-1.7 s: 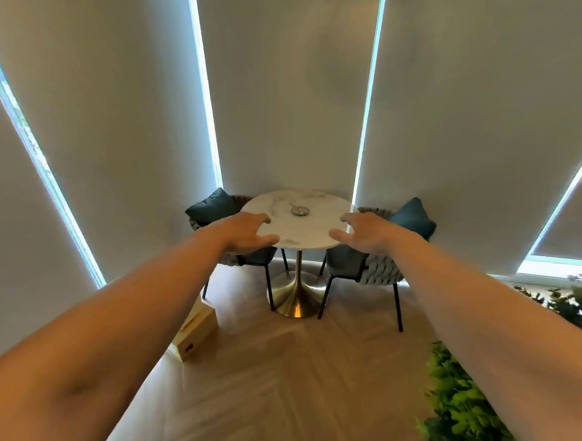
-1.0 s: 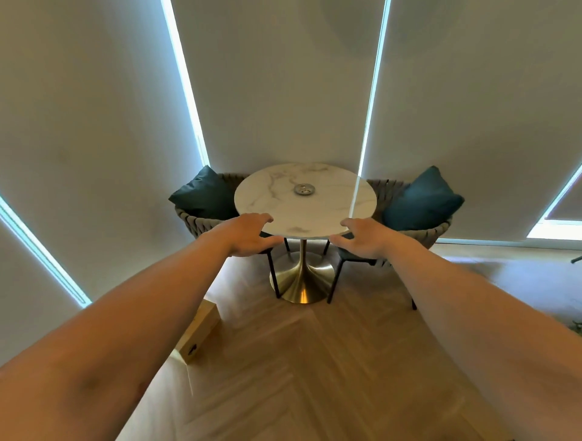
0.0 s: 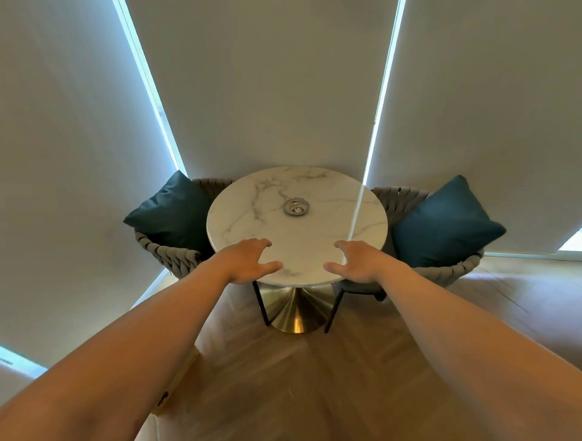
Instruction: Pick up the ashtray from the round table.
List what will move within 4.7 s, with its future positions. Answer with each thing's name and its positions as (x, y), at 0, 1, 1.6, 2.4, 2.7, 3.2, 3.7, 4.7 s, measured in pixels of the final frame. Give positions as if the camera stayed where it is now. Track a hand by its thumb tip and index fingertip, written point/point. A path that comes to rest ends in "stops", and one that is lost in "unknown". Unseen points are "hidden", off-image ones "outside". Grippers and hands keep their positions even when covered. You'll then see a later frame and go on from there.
round metal ashtray: (296, 207) (296, 207) (296, 207) (296, 207) (296, 206) (296, 206) (294, 199) (262, 212)
left hand: (282, 263)/(270, 242) (273, 204)/(269, 195) (282, 207)/(276, 197) (293, 216)/(285, 203) (294, 214)/(285, 202) (295, 212)/(286, 203) (292, 207)/(282, 196) (265, 221)/(247, 210)
right hand: (324, 264)/(335, 241) (301, 207)/(315, 200) (306, 208)/(316, 200) (300, 216)/(306, 202) (300, 216)/(306, 203) (299, 214)/(306, 203) (297, 208)/(304, 196) (272, 222)/(269, 204)

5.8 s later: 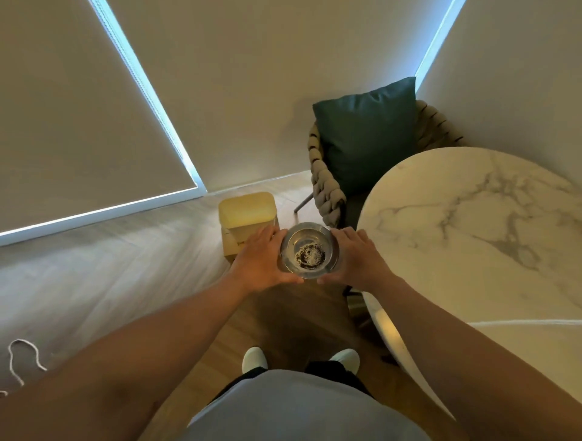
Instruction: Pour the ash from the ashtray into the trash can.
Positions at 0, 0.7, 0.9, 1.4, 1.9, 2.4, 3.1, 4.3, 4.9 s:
round metal ashtray: (309, 250) (229, 219) (228, 198) (231, 179) (237, 196) (250, 209) (254, 202) (249, 207) (248, 208)
left hand: (305, 279)/(289, 231) (225, 242)/(210, 208) (225, 216)/(211, 189) (227, 196)/(217, 170) (231, 209)/(225, 187) (244, 215)/(236, 195) (240, 226)/(233, 195) stops
right hand: (315, 280)/(329, 234) (236, 244)/(248, 207) (236, 222)/(245, 187) (234, 199)/(241, 172) (250, 188)/(251, 186) (263, 203)/(262, 201) (262, 200)/(262, 199) (257, 218)/(256, 212) (256, 218)/(256, 212)

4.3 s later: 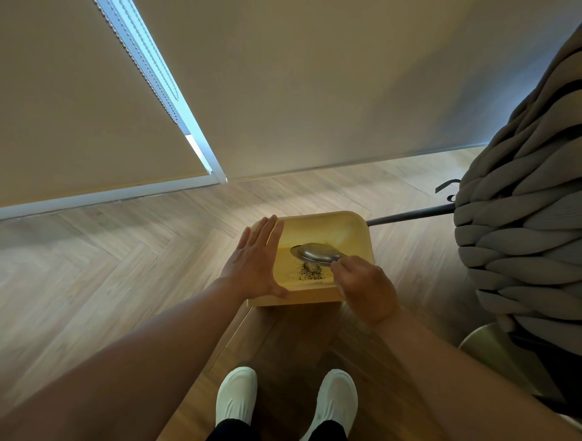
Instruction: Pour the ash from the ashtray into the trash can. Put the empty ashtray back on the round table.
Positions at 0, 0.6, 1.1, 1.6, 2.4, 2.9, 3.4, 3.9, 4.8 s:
round metal ashtray: (318, 254) (317, 254) (320, 257) (323, 252) (322, 248) (329, 241) (321, 251) (320, 250) (322, 244)
left hand: (295, 296)/(281, 219) (295, 297)/(281, 219) (296, 297)/(281, 220) (296, 297)/(281, 219) (296, 297)/(283, 220) (305, 283)/(293, 214) (308, 286)/(299, 223) (312, 287)/(300, 223) (312, 291)/(300, 211)
right hand: (336, 282)/(337, 269) (334, 282)/(335, 269) (333, 282)/(336, 270) (336, 274)/(341, 263) (346, 270)/(346, 260) (352, 251)/(355, 246) (345, 263)/(350, 238) (326, 284)/(343, 232) (325, 296)/(352, 217)

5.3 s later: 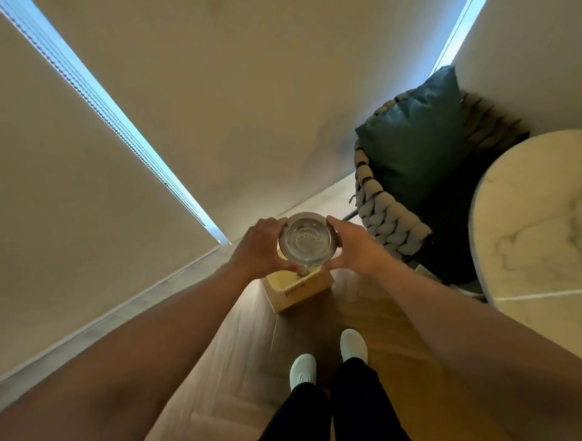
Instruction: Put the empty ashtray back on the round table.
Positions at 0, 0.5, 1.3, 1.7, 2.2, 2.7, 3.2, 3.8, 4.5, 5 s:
round metal ashtray: (307, 239) (366, 287) outside outside outside outside outside outside outside outside
left hand: (306, 272)/(290, 225) (354, 326)/(350, 262) outside outside outside outside outside outside outside outside
right hand: (317, 272)/(320, 231) (365, 326)/(381, 277) outside outside outside outside outside outside outside outside

